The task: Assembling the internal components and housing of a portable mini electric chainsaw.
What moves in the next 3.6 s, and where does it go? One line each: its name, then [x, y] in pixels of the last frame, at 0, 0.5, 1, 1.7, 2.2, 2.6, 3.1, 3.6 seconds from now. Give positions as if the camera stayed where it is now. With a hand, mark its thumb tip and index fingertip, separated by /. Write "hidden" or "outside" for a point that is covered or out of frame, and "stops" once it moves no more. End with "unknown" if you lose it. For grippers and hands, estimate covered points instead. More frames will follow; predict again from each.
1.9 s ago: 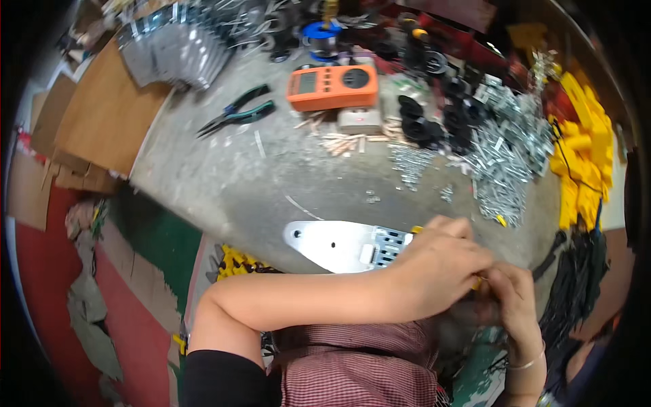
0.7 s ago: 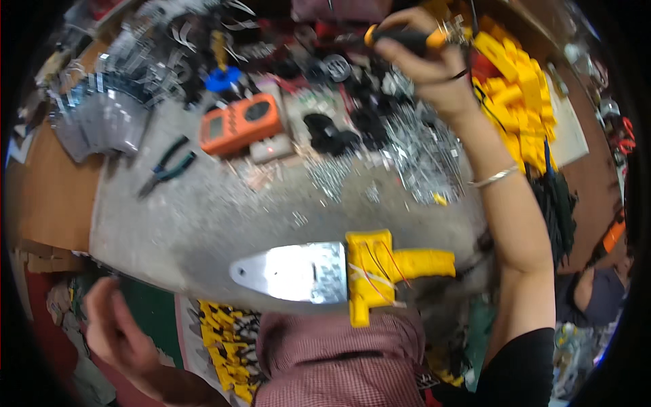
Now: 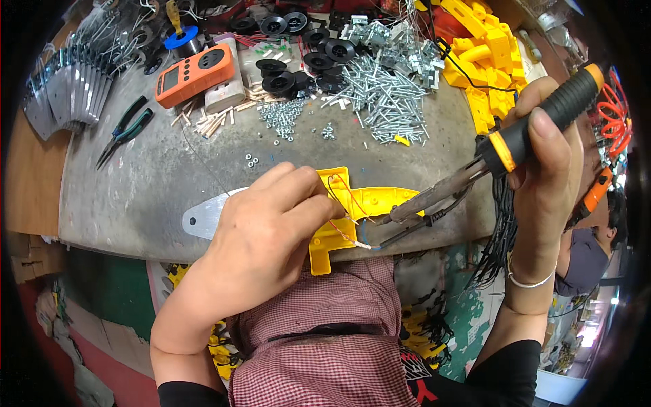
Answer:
black and yellow soldering iron: [500, 152] [444, 142] [445, 142] [455, 144] [457, 166] [443, 166] [445, 166] [451, 164]
thin solder wire: [214, 178] [202, 163] hidden hidden hidden [200, 159] [203, 167] [205, 173]
left hand: [313, 224]/[336, 208] [316, 218]/[331, 194] [326, 218]/[337, 196] [289, 227]/[311, 208] [304, 229]/[316, 215] [322, 232]/[324, 215] [261, 208]/[266, 194] [198, 178]/[196, 168]
right hand: [535, 104]/[513, 102] [472, 100]/[465, 106] [468, 109]/[463, 109] [477, 109]/[469, 112] [485, 127]/[473, 127] [465, 131]/[460, 129] [469, 132]/[461, 131] [478, 130]/[462, 131]

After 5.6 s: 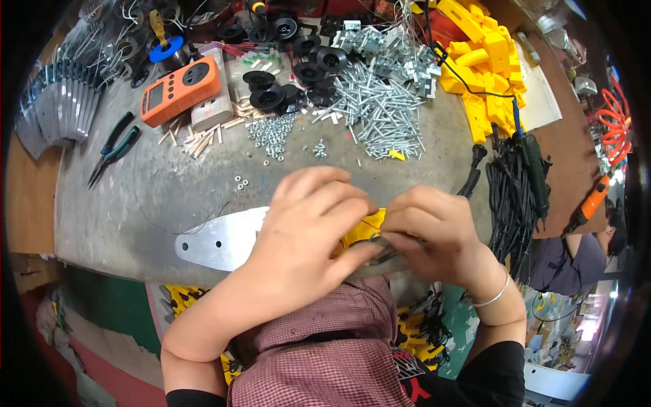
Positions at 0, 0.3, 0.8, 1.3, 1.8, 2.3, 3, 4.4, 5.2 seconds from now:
black and yellow soldering iron: [258, 8] [258, 8] [258, 8] [258, 8] [258, 8] [258, 8] [515, 206] [517, 122] [256, 17]
thin solder wire: [163, 226] [163, 226] [163, 226] [163, 226] [189, 221] [210, 217] hidden [117, 183] [115, 211]
left hand: [360, 242]/[366, 211] [364, 229]/[364, 221] [360, 225]/[364, 218] [365, 223]/[366, 222] [358, 225]/[364, 218] [219, 233]/[206, 220] [308, 261]/[334, 248] [155, 199]/[155, 187] [160, 198]/[159, 185]
right hand: [389, 235]/[389, 229] [388, 218]/[394, 216] [384, 224]/[394, 208] [386, 221]/[393, 216] [385, 223]/[392, 217] [352, 65]/[347, 43] [567, 173]/[559, 137] [553, 90]/[533, 85] [396, 134]/[382, 123]

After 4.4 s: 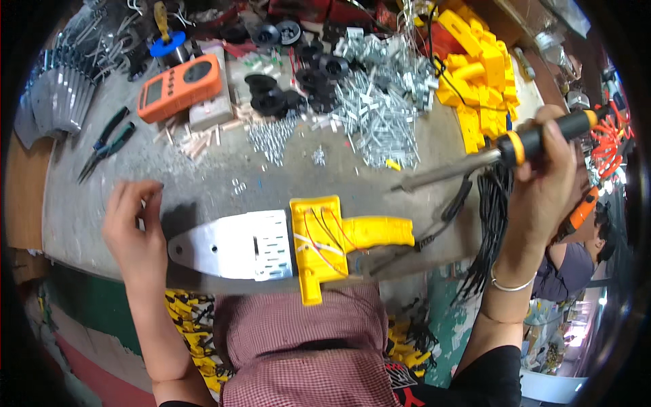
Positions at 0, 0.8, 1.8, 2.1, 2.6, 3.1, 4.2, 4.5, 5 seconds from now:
black and yellow soldering iron: [516, 148] [270, 23] stops
thin solder wire: [114, 183] [110, 209] [127, 229] stops
black power cord: [427, 240] [427, 240] [442, 234] [438, 237] [439, 237] [415, 251] stops
small white insulating sleeve: hidden hidden hidden hidden hidden hidden [343, 206] [347, 207] [334, 219]
left hand: [153, 202]/[153, 190] [157, 201]/[157, 187] [315, 260]/[326, 254] [326, 265]/[332, 251] [326, 249]/[328, 235] [320, 242]/[322, 236] [317, 230]/[313, 225] stops
right hand: [550, 117]/[531, 111] [397, 150]/[382, 138] [360, 262]/[371, 255] [349, 261]/[365, 260] [369, 270]/[374, 267] [352, 223]/[357, 212] [347, 205]/[340, 200] [353, 207]/[344, 200] [343, 219]/[338, 212]

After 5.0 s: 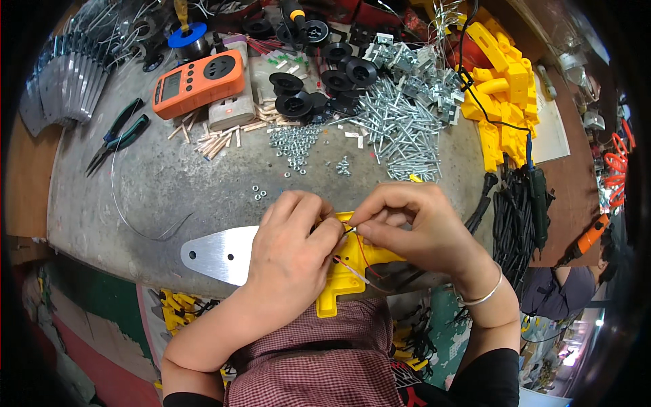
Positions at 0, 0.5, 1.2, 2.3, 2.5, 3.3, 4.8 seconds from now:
yellow housing with metal blade plate: [313, 255] [310, 255] [306, 257] [319, 255] [325, 260] [328, 249] [339, 256]
black power cord: [419, 272] [419, 272] [419, 272] [419, 272] [462, 253] [484, 212] [451, 248]
small white insulating sleeve: [354, 229] [353, 227] hidden [340, 233] stops
small white insulating sleeve: hidden hidden hidden hidden [423, 282] [430, 227] [394, 200]
left hand: [332, 238]/[332, 231] [335, 243]/[332, 237] [337, 250]/[340, 237] [321, 271]/[319, 246] [340, 285]/[341, 254] [377, 247]/[371, 232] [350, 275]/[339, 219]
right hand: [363, 230]/[359, 222] [363, 236]/[361, 224] [361, 252]/[358, 238] [402, 236]/[404, 228] [379, 288]/[380, 272] [423, 230]/[427, 218] [434, 263]/[450, 236]

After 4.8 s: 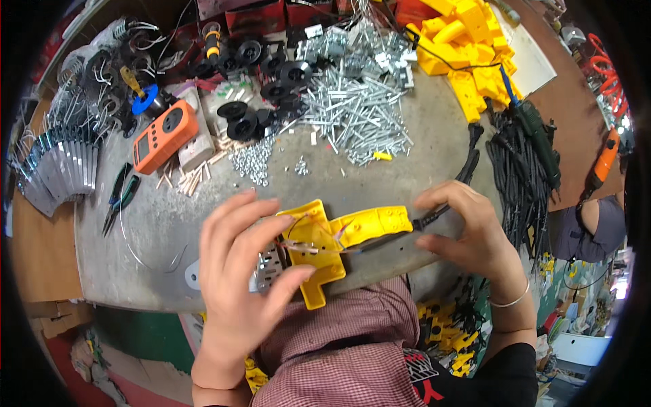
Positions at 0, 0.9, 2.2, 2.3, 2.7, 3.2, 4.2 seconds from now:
black power cord: [428, 219] [420, 190] stops
metal thermostat with thin probe: hidden [386, 58] [368, 303] [358, 304] [387, 249] [354, 244] [361, 267]
left hand: [313, 270]/[280, 220] [286, 253]/[279, 243] [260, 299]/[270, 277] [272, 306]/[276, 289] [280, 305]/[239, 226] [281, 297]/[244, 225] unknown
right hand: [421, 239]/[427, 206] [386, 65]/[395, 59] [421, 312]/[381, 285] [420, 319]/[371, 301] [433, 267]/[401, 247] [403, 261]/[365, 244] [404, 282]/[368, 264]

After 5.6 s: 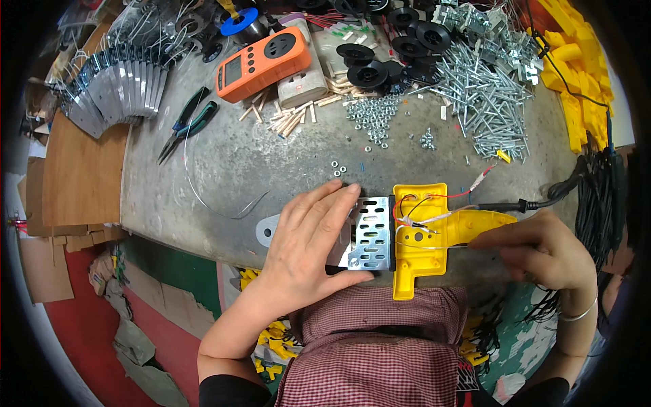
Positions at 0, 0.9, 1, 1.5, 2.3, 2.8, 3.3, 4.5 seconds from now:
metal thermostat with thin probe: [463, 246] [449, 253] [451, 250] [417, 301] [414, 326] [437, 319] [436, 280] [418, 248]
right hand: [509, 262]/[476, 246] [458, 266]/[436, 242] [459, 264]/[438, 239] [415, 317]/[414, 264] [387, 329]/[400, 275] [407, 338]/[417, 269] [425, 318]/[440, 260] [427, 269]/[432, 248]

